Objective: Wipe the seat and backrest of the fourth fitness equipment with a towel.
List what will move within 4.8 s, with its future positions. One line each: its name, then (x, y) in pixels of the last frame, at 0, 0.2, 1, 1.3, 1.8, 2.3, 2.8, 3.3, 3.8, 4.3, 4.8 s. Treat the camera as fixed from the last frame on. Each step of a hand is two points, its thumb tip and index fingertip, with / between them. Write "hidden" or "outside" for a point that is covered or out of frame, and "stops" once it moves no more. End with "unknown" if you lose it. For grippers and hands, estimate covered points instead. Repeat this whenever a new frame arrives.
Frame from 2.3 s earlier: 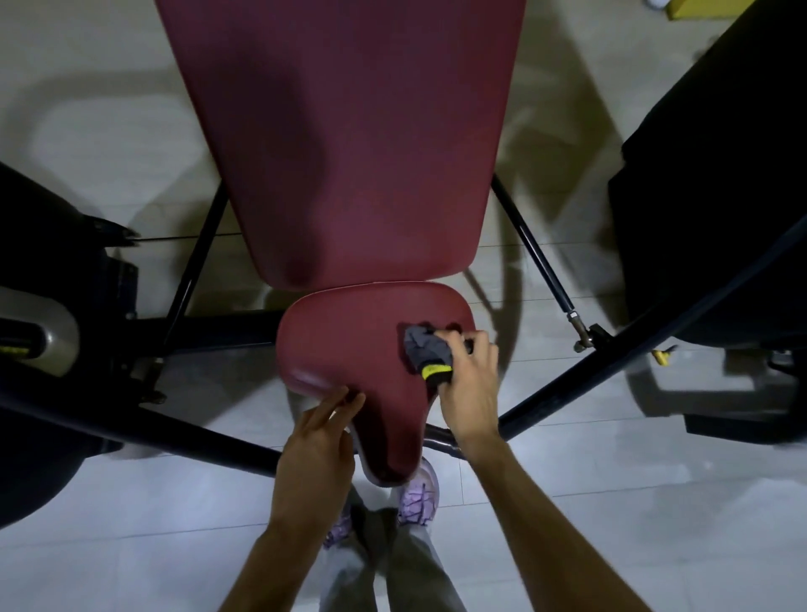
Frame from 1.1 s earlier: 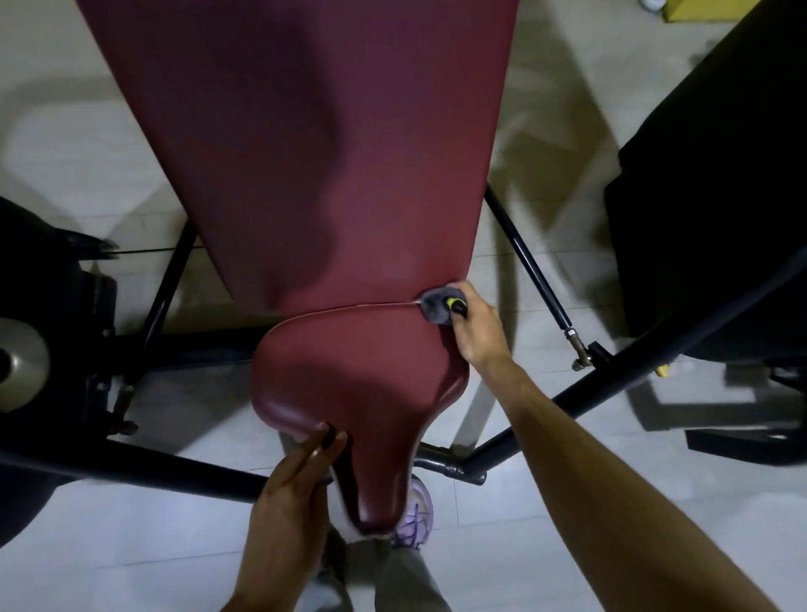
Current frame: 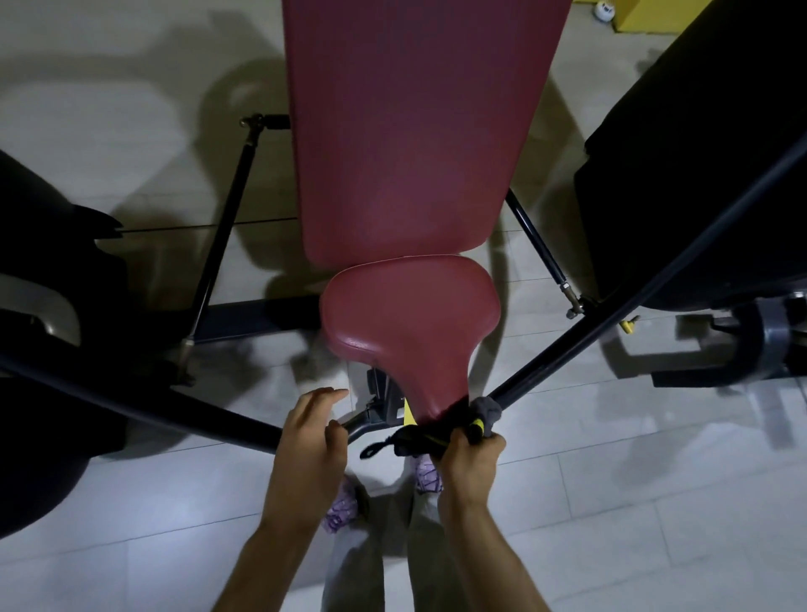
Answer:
gray towel with yellow trim: (444, 429) (433, 441) (417, 416) (374, 387) (361, 381) (306, 349) (340, 335) (323, 309) (328, 324) (422, 389) (659, 220)
left hand: (328, 425)/(345, 393) (311, 439)/(328, 405) (305, 463)/(311, 422) (323, 473)/(325, 436) (312, 474)/(310, 436) (308, 445)/(307, 414) (290, 427)/(295, 400) (299, 434)/(306, 409) (303, 441)/(295, 420) (295, 443)/(292, 417) (395, 233)/(397, 207)
right hand: (459, 439)/(468, 439) (433, 448)/(431, 434) (460, 452)/(436, 457) (415, 386)/(392, 399) (365, 365)/(351, 382) (328, 353)/(311, 370) (362, 342)/(327, 343) (320, 347)/(304, 339) (340, 358)/(315, 358) (446, 453)/(415, 441) (668, 236)/(689, 185)

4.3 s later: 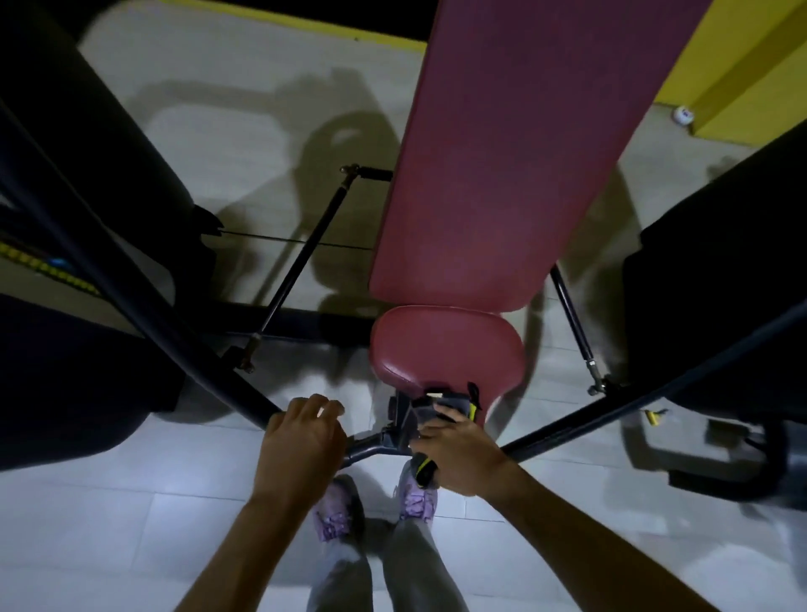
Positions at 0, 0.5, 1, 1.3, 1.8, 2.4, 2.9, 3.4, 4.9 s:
gray towel with yellow trim: (441, 423) (643, 339) outside outside hidden hidden outside outside hidden
left hand: (334, 438)/(335, 416) (458, 315)/(462, 297) outside outside outside outside outside outside outside
right hand: (450, 483)/(426, 465) (649, 352)/(668, 321) outside unknown

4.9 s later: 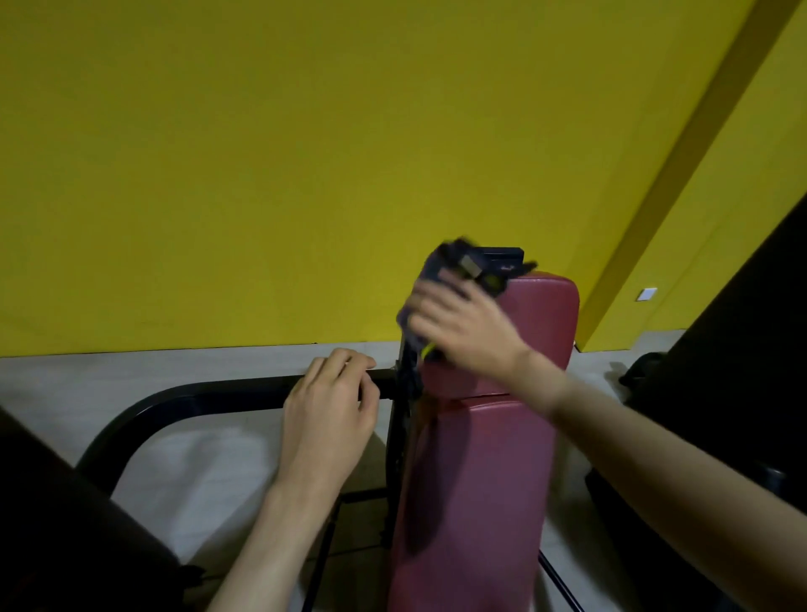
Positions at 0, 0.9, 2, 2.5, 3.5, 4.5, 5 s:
gray towel with yellow trim: (451, 288) (501, 303) (521, 410) (558, 307) (561, 334) (558, 477) (565, 429)
left hand: (358, 377)/(366, 369) (405, 359)/(411, 345) (431, 380)/(450, 320) (432, 380)/(449, 322) (447, 383)/(452, 329) (542, 516)/(544, 489) (541, 541)/(543, 510)
right hand: (432, 319)/(421, 320) (495, 305)/(488, 293) (504, 441)/(505, 409) (551, 327)/(542, 299) (563, 361)/(557, 329) (552, 486)/(546, 473) (560, 435)/(557, 420)

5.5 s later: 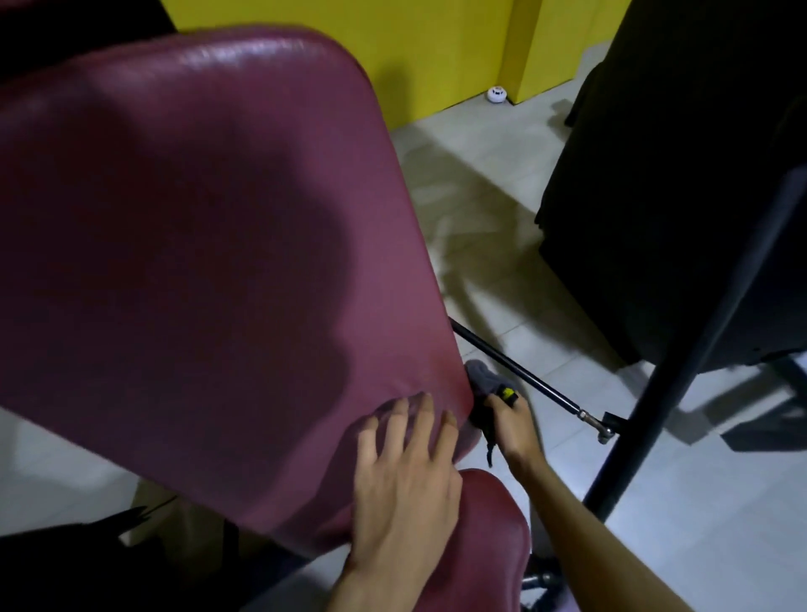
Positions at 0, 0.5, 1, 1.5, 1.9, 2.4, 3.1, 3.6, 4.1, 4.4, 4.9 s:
gray towel with yellow trim: (488, 391) (485, 375) (490, 411) (480, 376) (452, 225) (92, 57) outside outside (105, 420) (109, 471) (199, 504)
left hand: (446, 473)/(444, 427) (448, 497)/(448, 453) (447, 506)/(447, 467) (450, 501)/(443, 462) (409, 471)/(399, 418) (243, 448)/outside outside outside (107, 464)/(112, 435) (114, 498)/(143, 489) (197, 541)/(205, 508)
right hand: (485, 403)/(483, 406) (481, 390)/(478, 389) (488, 419)/(483, 410) (473, 387)/(462, 380) (430, 243)/(423, 224) (104, 176)/(39, 82) (97, 339)/outside (160, 355)/(29, 147) (225, 453)/(136, 308) (274, 531)/(225, 403) (310, 532)/(251, 431)

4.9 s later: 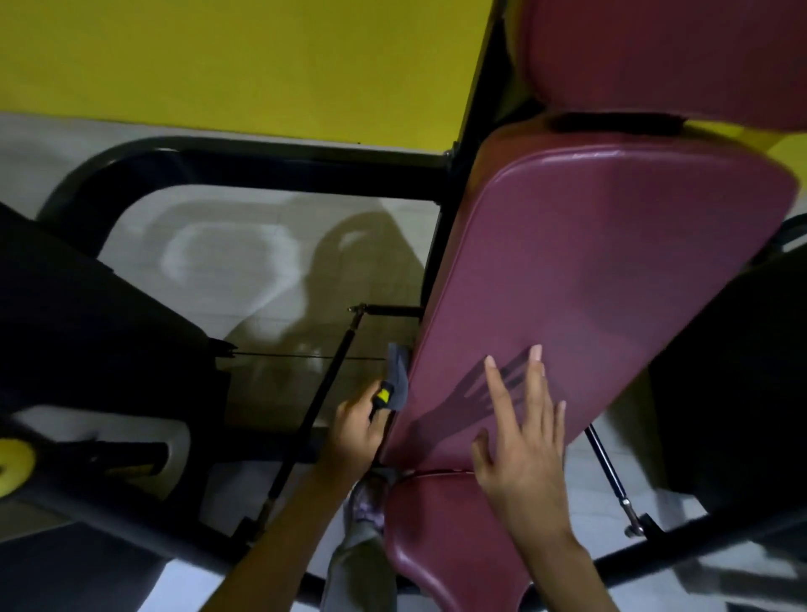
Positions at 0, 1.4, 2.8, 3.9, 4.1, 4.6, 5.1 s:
gray towel with yellow trim: (393, 381) (382, 424) (385, 470) (554, 196) (552, 201) (500, 330) (497, 379)
left hand: (387, 403)/(392, 385) (386, 434)/(381, 423) (392, 474)/(396, 458) (437, 271)/(460, 221) (419, 277)/(464, 230) (420, 299)/(450, 251) (428, 299)/(461, 242)
right hand: (483, 446)/(498, 361) (431, 488)/(442, 425) (402, 487)/(396, 455) (538, 230)/(525, 158) (536, 222)/(527, 163) (501, 332)/(488, 306) (479, 383)/(478, 364)

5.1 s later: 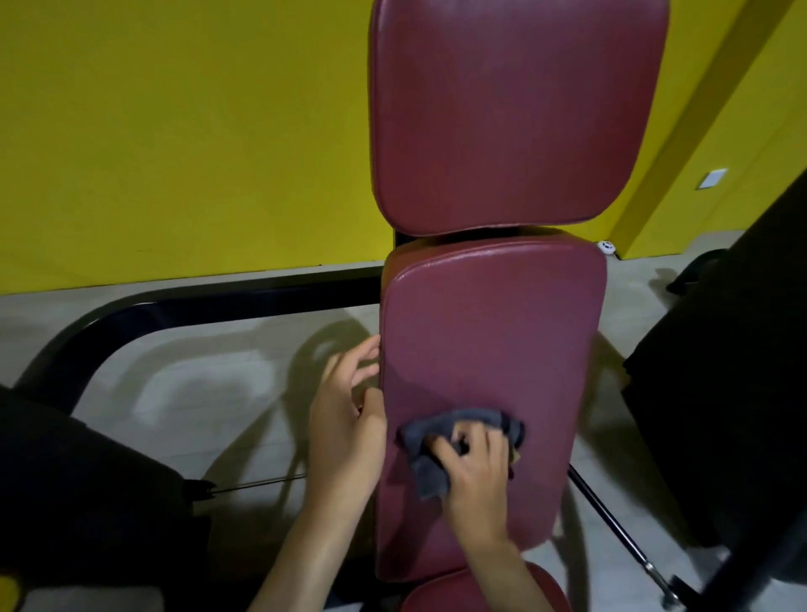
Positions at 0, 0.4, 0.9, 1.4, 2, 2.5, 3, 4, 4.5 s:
gray towel with yellow trim: (454, 447) (473, 332) (493, 471) (549, 244) (564, 334) (566, 413) (560, 518) (557, 371) (512, 539)
left hand: (366, 383)/(381, 333) (376, 395)/(397, 340) (415, 423)/(427, 366) (424, 428)/(430, 368) (421, 431)/(427, 370) (429, 442)/(434, 393) (417, 508)/(427, 482) (411, 492)/(417, 460) (399, 481)/(408, 461)
right hand: (440, 455)/(432, 436) (481, 330)/(466, 310) (492, 490)/(482, 464) (576, 242)/(555, 227) (574, 341)/(569, 325) (562, 420)/(569, 414) (559, 535)/(568, 517) (567, 342)/(585, 345) (521, 531)/(541, 532)

